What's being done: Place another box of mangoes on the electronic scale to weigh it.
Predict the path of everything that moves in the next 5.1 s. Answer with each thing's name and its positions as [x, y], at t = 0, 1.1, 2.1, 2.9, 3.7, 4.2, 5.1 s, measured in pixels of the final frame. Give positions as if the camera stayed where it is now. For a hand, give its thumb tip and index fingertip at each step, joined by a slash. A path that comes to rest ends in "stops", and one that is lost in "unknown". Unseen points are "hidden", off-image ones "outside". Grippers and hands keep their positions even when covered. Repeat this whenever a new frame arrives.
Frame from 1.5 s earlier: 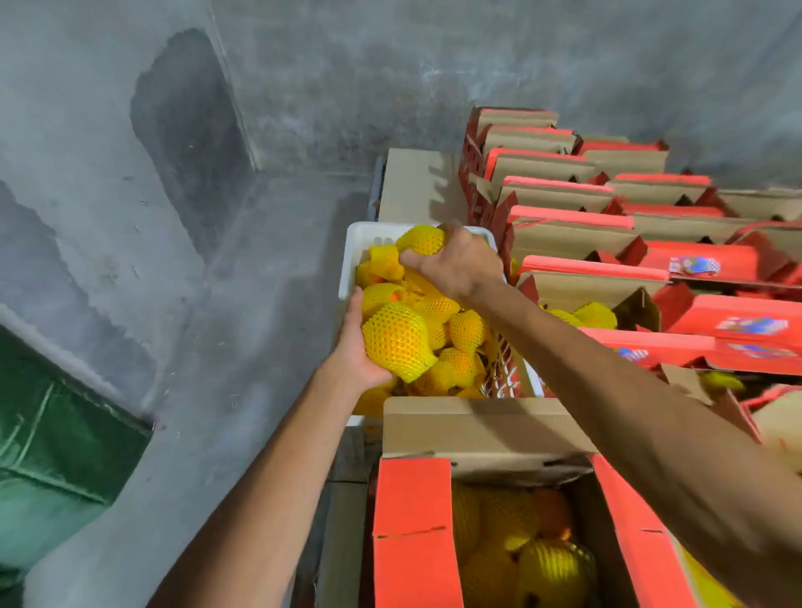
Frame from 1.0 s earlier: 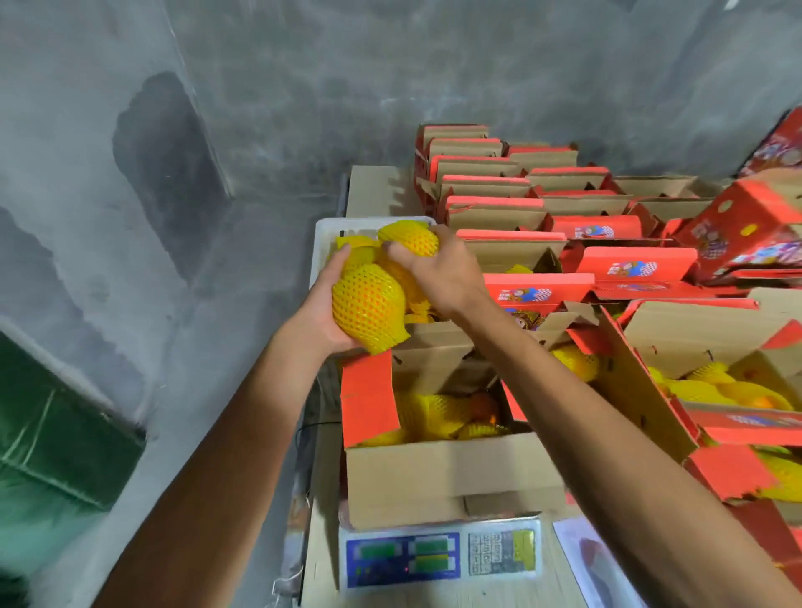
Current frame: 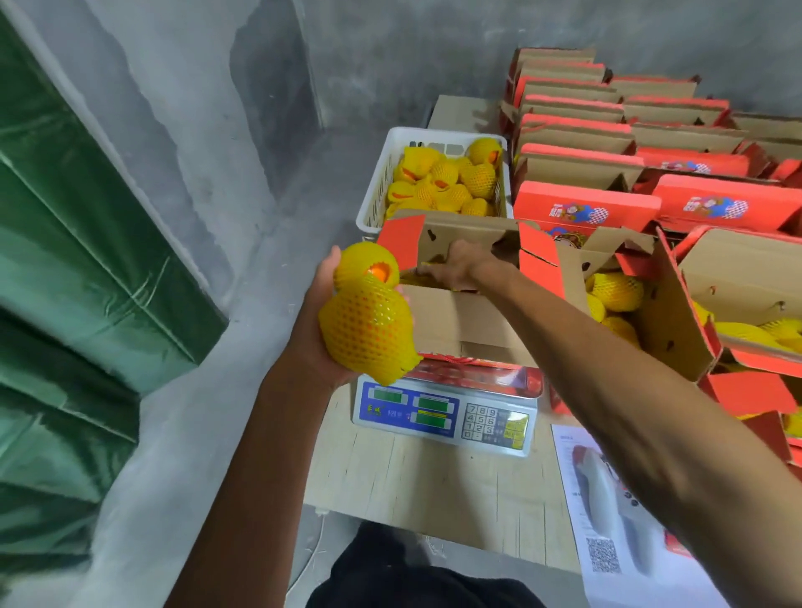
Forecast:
mango in yellow foam net: [370, 330] [404, 367] [414, 356] [367, 352] [399, 303] [459, 254] [463, 286]
mango in yellow foam net: [367, 267] [393, 292] [498, 259] hidden hidden hidden hidden
left hand: [340, 248]/[394, 280] [379, 294]/[426, 308] [400, 334]/[418, 331] [397, 371]/[353, 326] [345, 295]/[402, 306] [350, 312]/[395, 320] [334, 323]/[383, 323]
right hand: [413, 268]/[447, 270] [374, 303]/[389, 288] [482, 275]/[517, 258] [474, 249]/[491, 268] [388, 320]/[390, 270] [453, 271]/[474, 233] [470, 270]/[476, 271]

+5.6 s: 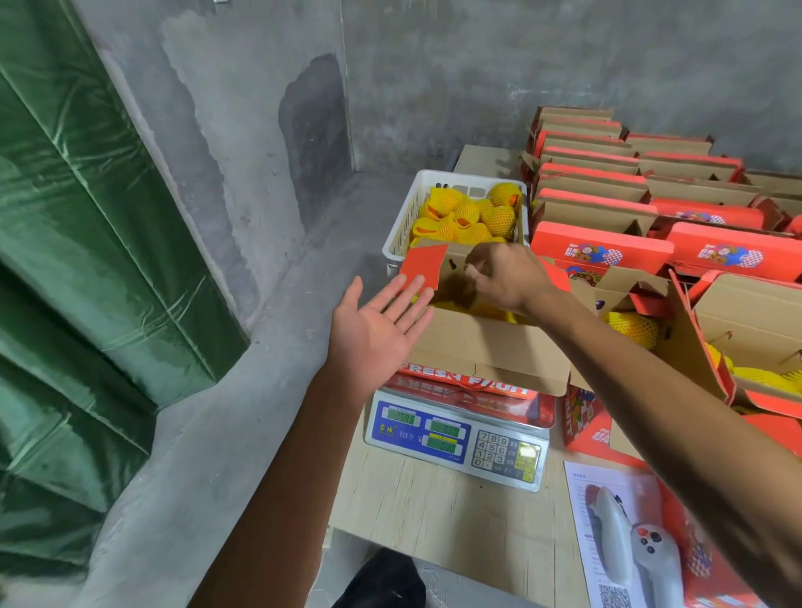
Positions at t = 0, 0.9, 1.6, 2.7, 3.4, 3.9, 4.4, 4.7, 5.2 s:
mango in yellow foam net: hidden hidden hidden [478, 147] [487, 328] [491, 341] [516, 334] [541, 271] [505, 282]
mango in yellow foam net: hidden hidden hidden [525, 198] [560, 348] [548, 369] [565, 367] [575, 369] [580, 369]
left hand: [362, 279]/[405, 284] [413, 197]/[424, 216] [438, 225]/[433, 224] [471, 142]/[472, 188] [453, 308]/[492, 332] [461, 308]/[516, 354] [471, 294]/[482, 308] [512, 242]/[495, 252] [506, 273]/[459, 262]
right hand: [470, 267]/[473, 268] [437, 234]/[451, 228] [425, 253]/[443, 237] [531, 170]/[507, 187] [584, 314]/[522, 308] [569, 338]/[529, 335] [621, 346]/[566, 339] [599, 352]/[572, 344] [599, 353]/[577, 345]

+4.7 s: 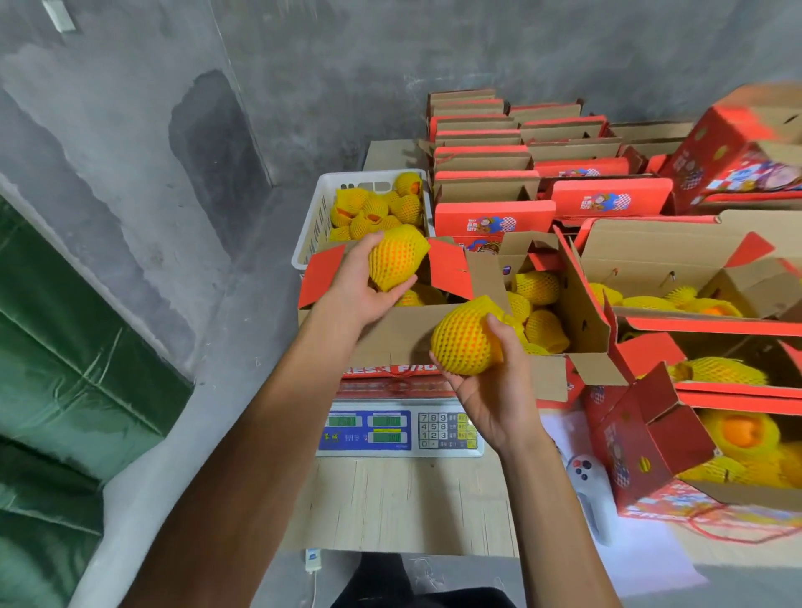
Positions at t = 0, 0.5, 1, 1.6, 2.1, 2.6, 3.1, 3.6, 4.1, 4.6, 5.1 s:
mango in yellow foam net: [396, 256] [386, 271] [347, 294] [347, 294] [347, 294] [347, 294] [347, 294] [337, 281] [329, 269] [321, 259] [331, 274]
mango in yellow foam net: [467, 337] [472, 336] [448, 344] [435, 341] [424, 338] [422, 333] [419, 280] [382, 236] [373, 245] [365, 246] [369, 281]
left hand: [391, 231]/[384, 244] [402, 261]/[361, 259] [358, 266]/[338, 247] [360, 321]/[360, 301] [366, 326]/[364, 298] [391, 334]/[390, 304] [373, 306]/[394, 284] [378, 279]/[358, 268] [368, 283]/[353, 266] [345, 279]/[318, 235] [358, 293]/[333, 248]
right hand: [481, 317]/[463, 314] [483, 317]/[468, 315] [465, 318]/[443, 321] [431, 339]/[425, 331] [452, 324]/[398, 344] [453, 322]/[395, 340] [408, 276]/[402, 277] [362, 259]/[397, 226] [367, 269]/[391, 226] [359, 270]/[386, 219] [369, 291]/[396, 245]

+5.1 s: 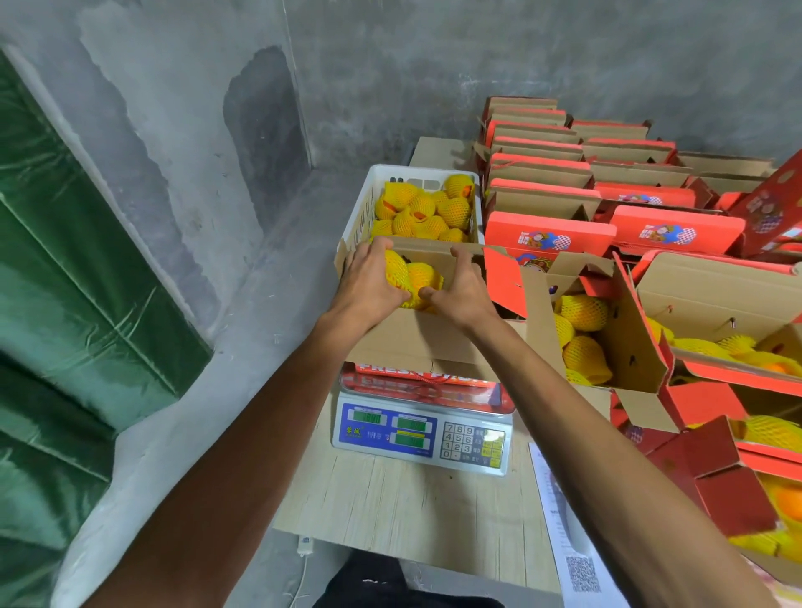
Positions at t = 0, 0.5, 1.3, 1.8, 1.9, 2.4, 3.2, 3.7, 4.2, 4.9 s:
mango in yellow foam net: [395, 272] [391, 275] [418, 278] [421, 247] [417, 226] [397, 172] hidden hidden hidden hidden
mango in yellow foam net: hidden hidden hidden hidden hidden hidden [428, 246] [429, 234] [426, 235] [434, 183]
mango in yellow foam net: hidden hidden hidden hidden hidden hidden [388, 236] [389, 236] [397, 232] [406, 182]
left hand: [408, 293]/[390, 244] [403, 293]/[386, 240] [427, 292]/[410, 241] [431, 273]/[423, 220] [424, 253]/[420, 204] [404, 204]/[399, 175] [391, 269]/[383, 253] [402, 264]/[386, 241] [410, 225]/[386, 224] [422, 172]/[413, 158]
right hand: [421, 293]/[453, 250] [418, 297]/[445, 255] [451, 295]/[463, 282] [441, 236]/[434, 260] [425, 218]/[426, 239] [391, 182]/[415, 182] [421, 255]/[437, 236] [422, 243]/[438, 225] [425, 234]/[435, 222] [428, 178]/[423, 173]

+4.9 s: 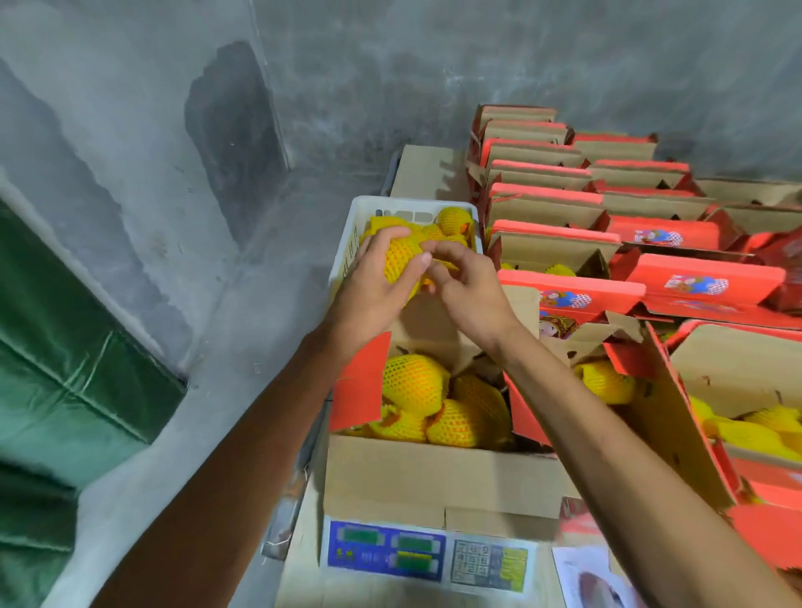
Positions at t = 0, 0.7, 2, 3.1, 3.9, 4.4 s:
mango in yellow foam net: [437, 267] hidden [535, 388] [481, 391] [474, 385] [472, 384]
mango in yellow foam net: [401, 259] [430, 355] [412, 383] [413, 387] [411, 383] [412, 380]
left hand: [423, 257]/[410, 234] [460, 366]/[437, 315] [486, 410]/[474, 372] [428, 410]/[430, 404] [420, 416]/[393, 410] [412, 439]/[394, 450]
right hand: [430, 262]/[423, 252] [422, 405]/[424, 375] [524, 378]/[561, 366] [452, 396]/[494, 361] [444, 389]/[485, 355] [445, 389]/[484, 356]

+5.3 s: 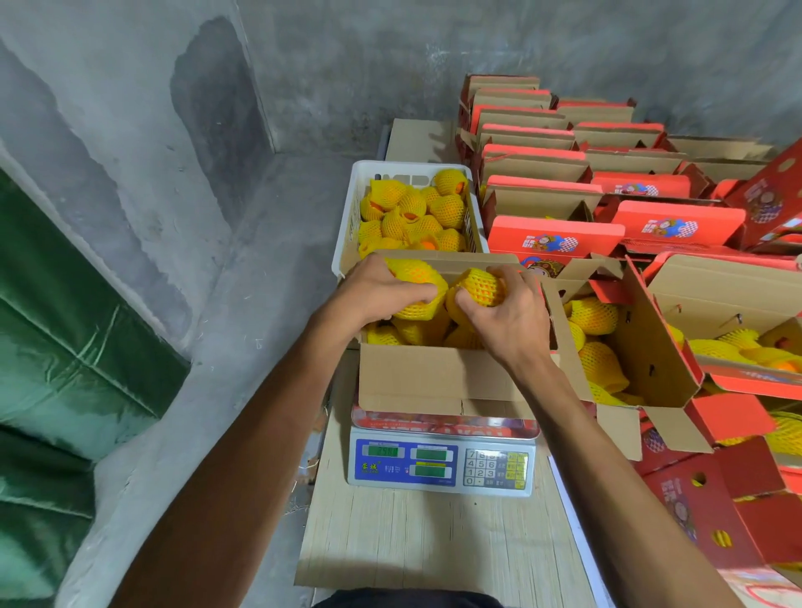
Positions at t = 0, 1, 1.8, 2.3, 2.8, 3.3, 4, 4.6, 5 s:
mango in yellow foam net: [477, 293] [462, 293] [460, 303] stops
mango in yellow foam net: [415, 288] [397, 299] [406, 299] [417, 300] [421, 311] [426, 334] [426, 334] [435, 324] [439, 322]
left hand: [434, 291]/[418, 290] [422, 300]/[385, 286] [426, 297]/[387, 289] [439, 300]/[410, 286] [443, 312]/[405, 300] [425, 284]/[408, 297] [443, 298]/[434, 296] [454, 326]/[430, 283] [456, 330]/[432, 304]
right hand: [460, 291]/[486, 273] [448, 294]/[476, 272] [450, 304]/[467, 277] [448, 312]/[459, 284] [466, 313]/[468, 284] [466, 317]/[466, 287] [465, 312]/[467, 284] [459, 318]/[473, 287] [449, 318]/[472, 292]

